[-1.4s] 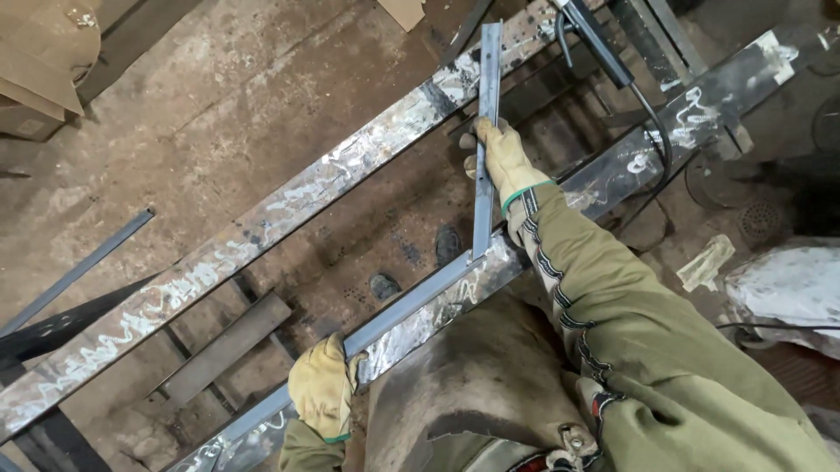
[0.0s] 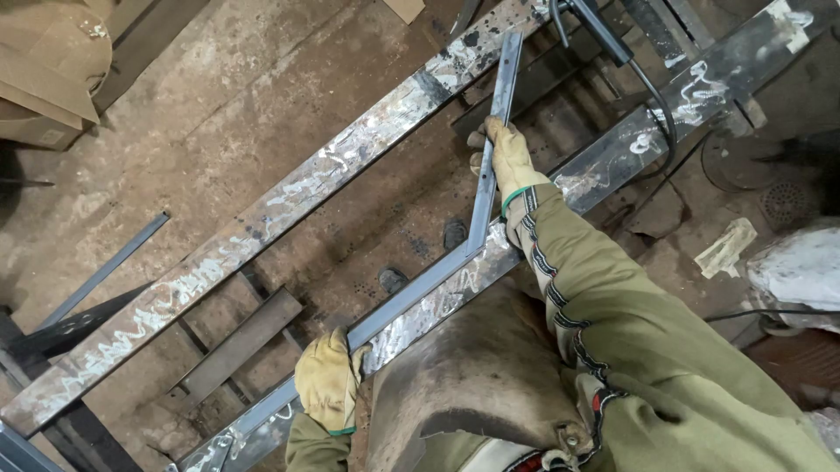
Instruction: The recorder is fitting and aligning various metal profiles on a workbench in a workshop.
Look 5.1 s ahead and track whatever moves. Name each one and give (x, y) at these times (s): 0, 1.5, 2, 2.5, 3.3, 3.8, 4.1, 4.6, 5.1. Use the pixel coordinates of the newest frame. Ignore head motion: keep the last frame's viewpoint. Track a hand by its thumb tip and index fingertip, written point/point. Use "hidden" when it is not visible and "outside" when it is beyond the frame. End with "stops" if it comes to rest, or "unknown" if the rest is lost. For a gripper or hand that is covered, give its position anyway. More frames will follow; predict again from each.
left hand: (368, 345)/(341, 330) (368, 347)/(340, 328) (370, 347)/(340, 329) (370, 348)/(340, 330) (367, 350)/(340, 333) (368, 346)/(340, 330) (365, 345)/(338, 330) (359, 344)/(334, 339) (367, 356)/(343, 350)
right hand: (491, 117)/(486, 127) (488, 131)/(478, 142) (489, 133)/(479, 145) (487, 136)/(479, 145) (485, 141)/(479, 150) (494, 133)/(487, 140) (538, 155)/(547, 144) (508, 313)/(525, 311) (519, 345)/(525, 342)

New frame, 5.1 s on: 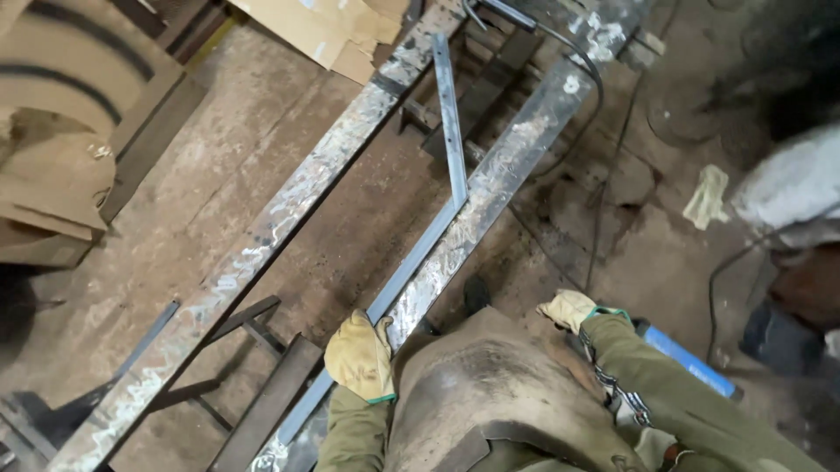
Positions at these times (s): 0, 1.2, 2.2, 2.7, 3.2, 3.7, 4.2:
right hand: (539, 310)/(544, 308) (538, 270)/(558, 277) (539, 283)/(546, 289) (534, 281)/(542, 288) (538, 285)/(538, 286) (537, 282)/(542, 285) (533, 280)/(549, 284)

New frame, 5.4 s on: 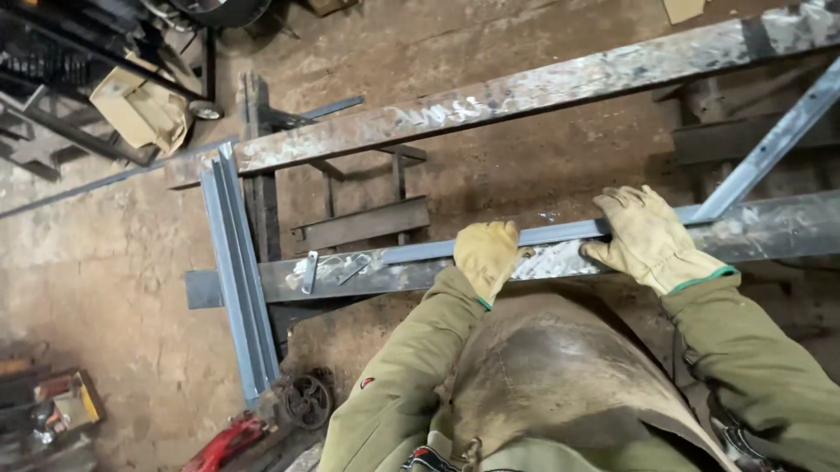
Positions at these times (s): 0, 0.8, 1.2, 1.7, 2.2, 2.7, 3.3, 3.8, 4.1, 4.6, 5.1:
short steel angle profile with holes: (780, 139) (780, 139) (769, 133) (773, 135) (766, 131) (771, 125) (757, 133) (769, 127) (769, 132) stops
long steel angle profile: (541, 235) (519, 239) (513, 245) (508, 243) (507, 241) (506, 239) (507, 240) (511, 240) stops
left hand: (522, 241)/(508, 237) (520, 249)/(504, 237) (522, 263)/(498, 244) (513, 256)/(496, 236) (518, 260)/(495, 237) (517, 259)/(496, 234) (518, 256)/(497, 238) (521, 255)/(499, 238) (519, 256)/(498, 238) stops
right hand: (587, 244)/(601, 196) (584, 251)/(603, 223) (721, 163)/(786, 149) (733, 169)/(754, 165) (726, 162)/(732, 176) (725, 160)/(727, 174) (719, 163)/(720, 172) (725, 160)/(729, 181) (723, 164)/(734, 186) (721, 167)/(731, 177) (731, 165)/(735, 179)

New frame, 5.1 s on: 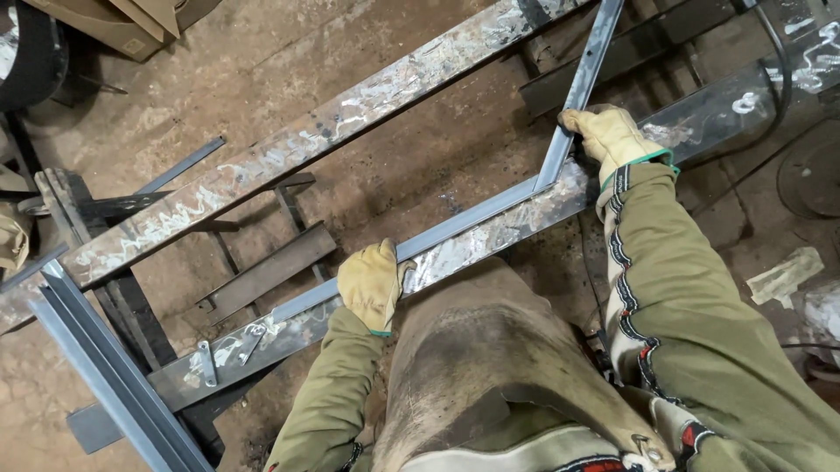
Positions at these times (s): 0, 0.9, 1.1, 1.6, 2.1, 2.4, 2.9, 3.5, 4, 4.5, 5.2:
left hand: (416, 267)/(389, 249) (418, 264)/(389, 251) (417, 263)/(389, 244) (417, 262)/(389, 242) (416, 262)/(390, 246) (416, 261)/(390, 246) (412, 258)/(387, 244) (397, 253)/(388, 241) (419, 263)/(389, 244) stops

